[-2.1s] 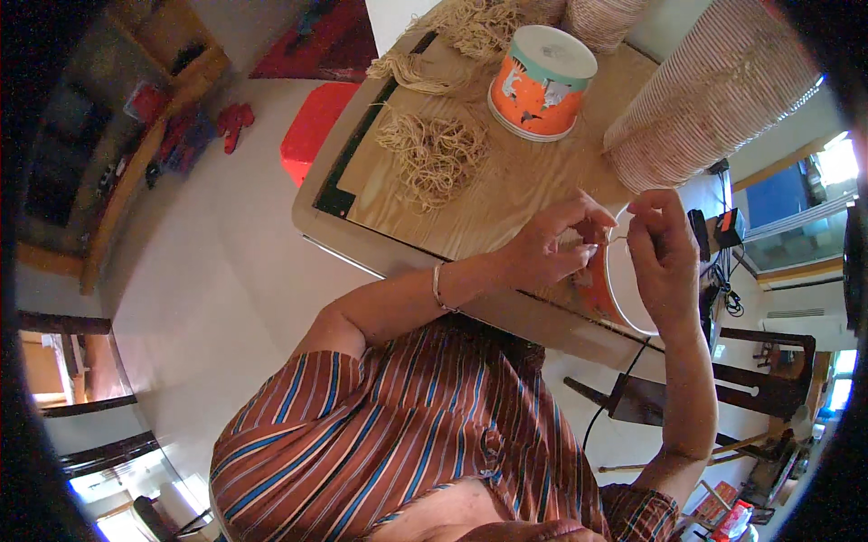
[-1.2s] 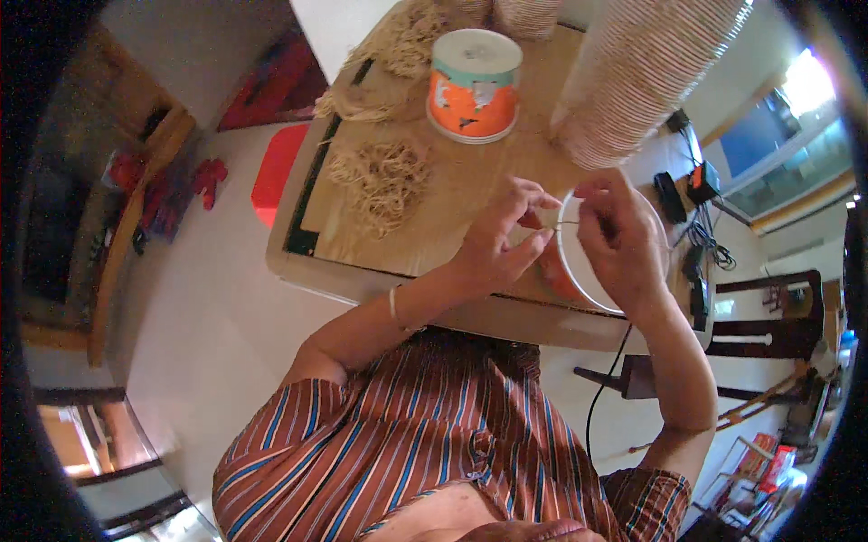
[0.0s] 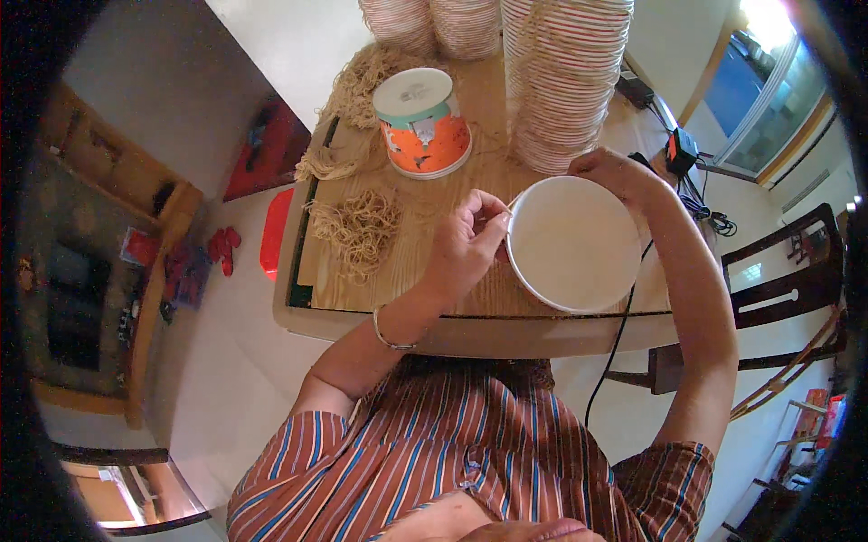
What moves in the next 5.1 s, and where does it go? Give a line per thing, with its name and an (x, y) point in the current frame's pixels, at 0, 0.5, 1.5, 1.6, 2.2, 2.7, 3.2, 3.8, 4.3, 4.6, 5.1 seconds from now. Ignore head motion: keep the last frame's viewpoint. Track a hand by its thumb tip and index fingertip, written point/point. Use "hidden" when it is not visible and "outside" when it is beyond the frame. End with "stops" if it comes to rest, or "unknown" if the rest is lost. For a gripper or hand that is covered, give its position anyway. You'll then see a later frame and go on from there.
orange paper bucket: (572, 245) (570, 248) (587, 229) (594, 215) hidden hidden hidden hidden hidden hidden hidden
piece of twine: (556, 178) (640, 242) hidden hidden hidden hidden hidden hidden hidden hidden hidden
left hand: (506, 215)/(505, 217) (499, 223)/(492, 214) (518, 205)/(510, 200) (522, 188)/(515, 181) unknown
right hand: (567, 185)/(566, 191) (639, 184)/(644, 185) (651, 252)/(656, 260) (666, 236)/(670, 244) unknown

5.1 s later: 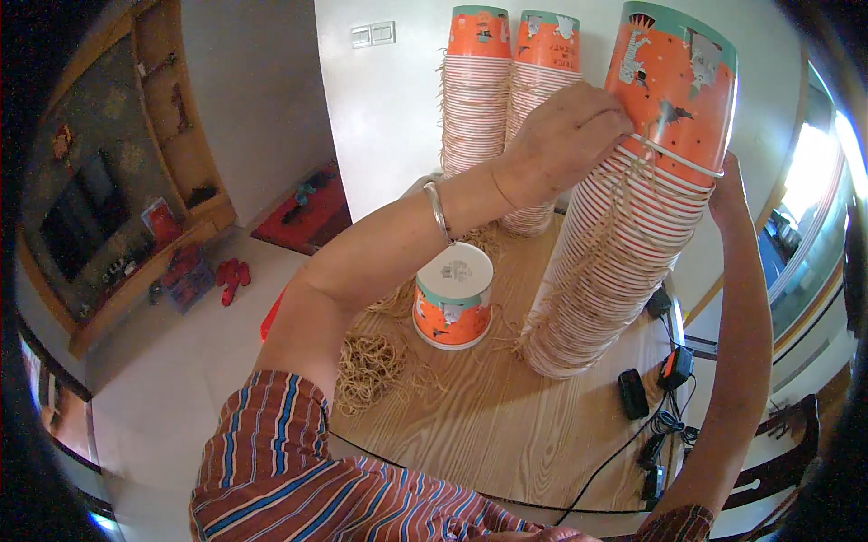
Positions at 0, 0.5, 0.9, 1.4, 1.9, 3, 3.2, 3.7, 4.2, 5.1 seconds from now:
orange paper bucket: (673, 87) (672, 88) (669, 86) (673, 89) (669, 88) (664, 87) (665, 89) (671, 95) (666, 119) (666, 119)
orange paper bucket: (453, 297) (453, 297) (453, 297) (453, 297) (453, 297) (453, 297) (453, 297) (453, 297) (453, 297) (432, 280)
left hand: (614, 143)/(627, 128) (614, 146)/(622, 129) (619, 148)/(628, 132) (643, 135)/(632, 123) (624, 168)/(621, 155) (618, 149)/(626, 136) (622, 148)/(632, 136) (606, 162)/(630, 150) (461, 283)/(455, 234) (431, 255)/(422, 213)
right hand: (700, 145)/(687, 135) (696, 144)/(686, 138) (700, 143)/(685, 137) (698, 141)/(683, 137) (700, 143)/(684, 137) (695, 145)/(681, 138) (695, 144)/(680, 138) (692, 153)/(680, 145) (608, 368)/(602, 372) (470, 323)/(468, 325)

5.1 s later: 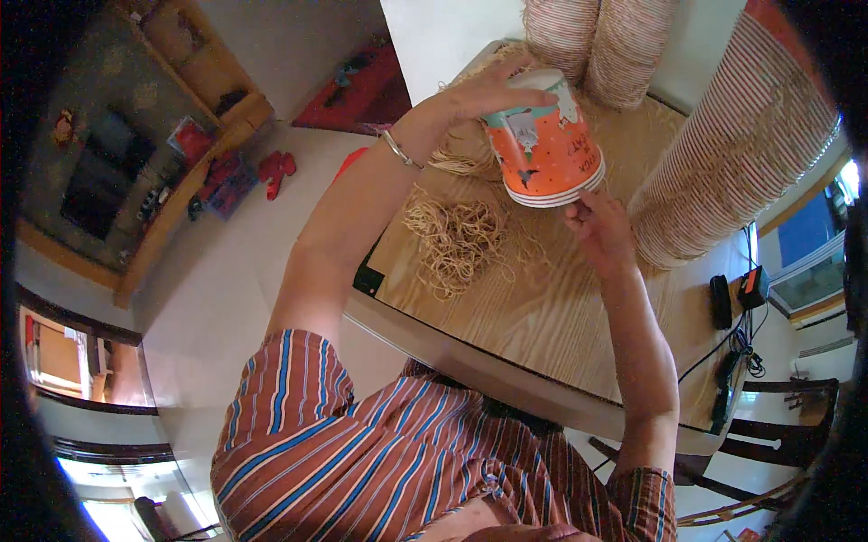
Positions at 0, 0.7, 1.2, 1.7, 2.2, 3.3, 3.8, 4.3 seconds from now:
orange paper bucket: (542, 135) (436, 28) (385, 131) (439, 171) (579, 270) (605, 292) stops
short stack of orange paper buckets: (557, 198) (577, 156) (578, 147) (569, 143) (562, 142) stops
left hand: (552, 104)/(526, 63) outside (300, 124)/(349, 103) (344, 154)/(404, 136) (504, 222)/(553, 218) (444, 207)/(444, 196) (445, 213)/(453, 204) (438, 209)/(440, 201)
right hand: (584, 190)/(582, 192) (617, 188)/(609, 192) (575, 171)/(580, 160) (584, 146)/(575, 129) (593, 354)/(590, 344) (585, 332)/(587, 322) stops

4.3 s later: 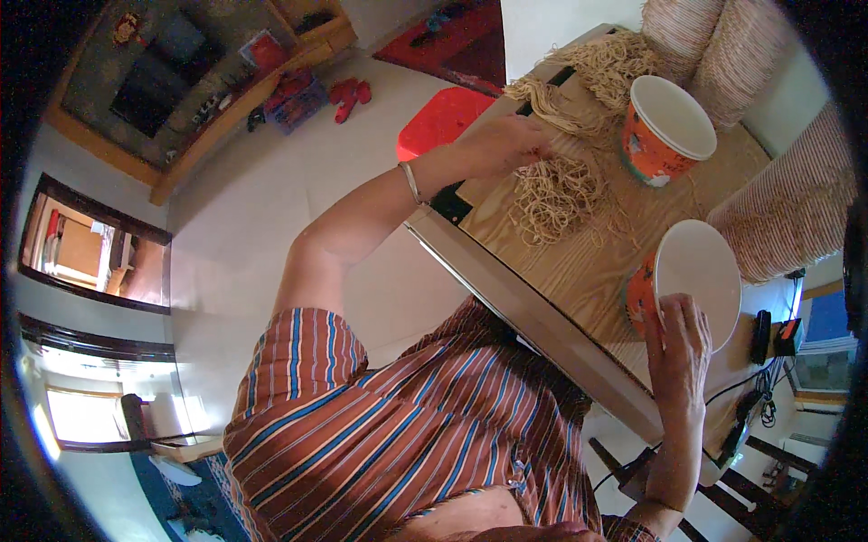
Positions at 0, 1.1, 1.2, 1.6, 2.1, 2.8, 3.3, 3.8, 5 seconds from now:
orange paper bucket: (681, 285) (685, 278) (704, 295) stops
piece of twine: hidden (621, 70) (666, 113) (751, 159) (705, 220) (703, 284) (679, 305) (683, 306) (698, 312)
left hand: (534, 158)/(537, 151) (614, 62)/(616, 59) (660, 100)/(661, 89) (714, 155)/(718, 147) (674, 159)/(667, 164) (725, 248)/(720, 245) (718, 249)/(709, 236) (711, 242)/(705, 238) (723, 267)/(733, 261)
right hand: (657, 316)/(664, 310) (689, 276)/(698, 252) (702, 220)/(716, 183) (776, 184)/(759, 168) (740, 282)/(727, 269) (734, 274)/(722, 274) (727, 274)/(740, 243) (717, 266)/(714, 277) (732, 288)/(722, 298)

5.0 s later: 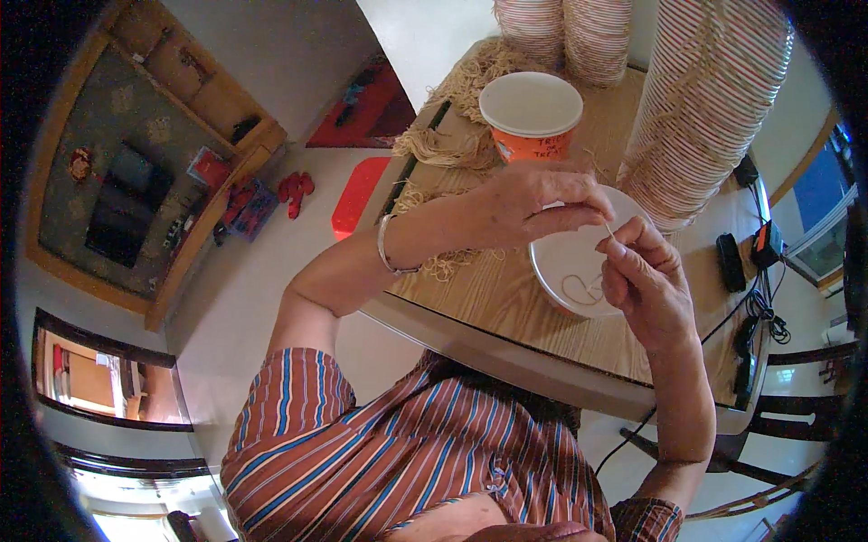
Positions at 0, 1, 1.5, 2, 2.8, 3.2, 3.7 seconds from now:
piece of twine: (586, 280) (569, 279) (569, 282) (566, 284) (587, 289) stops
left hand: (594, 226)/(607, 213) (571, 230)/(564, 221) (564, 194)/(557, 208) (574, 243)/(564, 237) (563, 251)/(566, 240) (565, 245)/(575, 236) (555, 231)/(553, 215)
right hand: (615, 241)/(611, 254) (589, 237)/(585, 241) (588, 243)/(582, 245) (584, 247)/(580, 248) (595, 248)/(595, 251) (598, 256)/(599, 256) (593, 270)/(592, 272)

